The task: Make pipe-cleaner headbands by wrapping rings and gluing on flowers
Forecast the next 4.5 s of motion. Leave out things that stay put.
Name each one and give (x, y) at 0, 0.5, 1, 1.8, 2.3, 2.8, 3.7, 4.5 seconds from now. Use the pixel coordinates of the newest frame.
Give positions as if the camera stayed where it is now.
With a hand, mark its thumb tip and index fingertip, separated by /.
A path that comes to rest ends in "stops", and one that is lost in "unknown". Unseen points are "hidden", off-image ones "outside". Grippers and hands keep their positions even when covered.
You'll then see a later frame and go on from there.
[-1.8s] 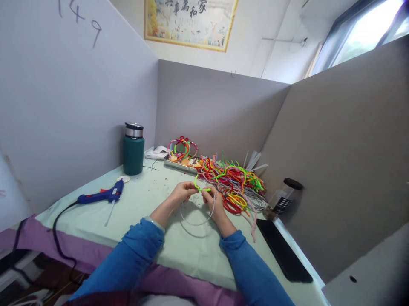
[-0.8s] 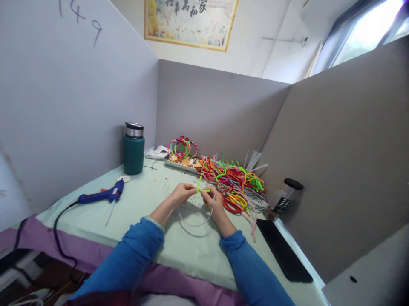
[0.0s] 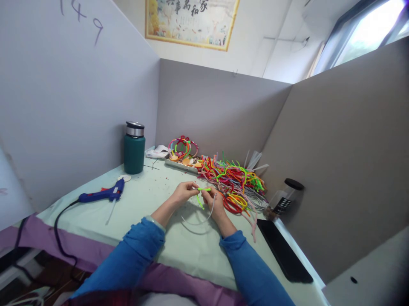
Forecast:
white headband ring: (197, 223) (199, 220) (202, 218) (195, 239) (194, 232) (190, 221) stops
neon green pipe cleaner: (203, 192) (205, 189) (205, 187) (206, 200) (204, 197) (197, 192) stops
left hand: (200, 191)/(199, 190) (201, 189)/(201, 188) (201, 185)/(198, 188) (204, 201)/(203, 203) (200, 197)/(199, 199) (198, 188)/(197, 190) (194, 190)/(197, 189) (194, 189)/(193, 191)
right hand: (202, 191)/(203, 194) (197, 196)/(198, 199) (199, 193)/(200, 196) (207, 191)/(206, 192) (208, 190)/(208, 194) (196, 199)/(196, 202) stops

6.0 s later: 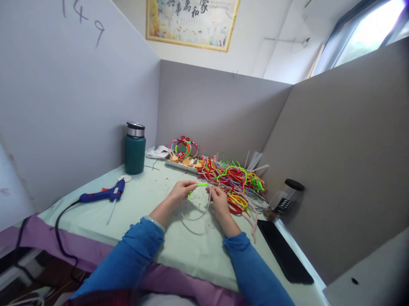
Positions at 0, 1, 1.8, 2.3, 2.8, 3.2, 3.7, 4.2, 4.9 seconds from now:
white headband ring: (195, 218) (194, 222) (197, 231) (196, 236) (197, 243) (195, 239) (190, 221) (198, 222) (197, 228)
neon green pipe cleaner: (200, 185) (202, 191) (207, 196) (207, 200) (206, 205) (200, 199) (197, 192) (203, 190) (198, 195)
left hand: (200, 185)/(199, 187) (202, 188)/(202, 190) (203, 194)/(203, 195) (204, 198)/(202, 202) (205, 206)/(200, 209) (206, 201)/(199, 202) (201, 188)/(197, 191) (199, 190)/(200, 191) (198, 193)/(201, 194)
right hand: (210, 187)/(207, 191) (197, 193)/(197, 194) (204, 192)/(205, 192) (207, 194)/(205, 193) (203, 193)/(204, 196) (199, 194)/(199, 198) (195, 196)/(195, 201) (211, 185)/(209, 187) (202, 195)/(202, 197)

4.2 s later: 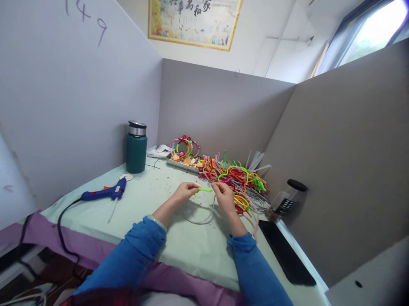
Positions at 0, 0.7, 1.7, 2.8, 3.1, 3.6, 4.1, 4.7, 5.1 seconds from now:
white headband ring: (199, 222) (198, 228) (194, 231) (194, 229) (195, 229) (194, 227) stops
neon green pipe cleaner: (204, 190) (200, 194) (199, 196) (200, 197) (199, 199) (201, 195) (201, 195) (201, 193) (201, 191)
left hand: (200, 190)/(201, 190) (199, 193)/(202, 194) (199, 191)/(196, 198) (201, 194)/(197, 198) (199, 196)/(200, 198) (198, 196)/(195, 197) (202, 195)/(193, 197) (203, 193)/(199, 193) (201, 193)/(201, 194)
right hand: (213, 185)/(211, 186) (204, 195)/(203, 197) stops

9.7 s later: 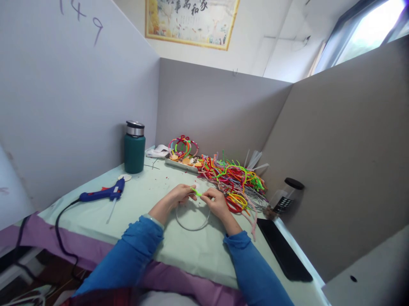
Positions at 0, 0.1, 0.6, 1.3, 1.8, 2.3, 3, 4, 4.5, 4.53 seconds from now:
left hand: (199, 186)/(196, 194) (200, 188)/(196, 196) (201, 194)/(195, 197) (197, 195)/(197, 199) (199, 195)/(197, 188) (199, 192)/(197, 196) (199, 192)/(198, 193) (201, 193)/(194, 197) stops

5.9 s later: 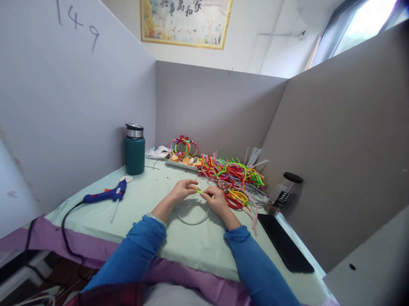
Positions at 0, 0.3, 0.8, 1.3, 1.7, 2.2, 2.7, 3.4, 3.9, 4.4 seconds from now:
neon green pipe cleaner: (199, 190) (199, 192) (203, 194) (203, 194) (204, 195) (206, 197) stops
red-handled scissors: (233, 203) (233, 203) (228, 198) (225, 195) (215, 195) (215, 197) (214, 198) (214, 198) (213, 199) (211, 200)
left hand: (200, 192)/(199, 185) (199, 192)/(197, 192) (200, 190)/(196, 192) (201, 191)/(197, 193) stops
right hand: (202, 193)/(204, 198) (201, 194)/(203, 198) (231, 194)/(232, 191) (231, 192)/(233, 186) (213, 193)/(210, 185) (211, 199)/(206, 192) (211, 201)/(205, 193) stops

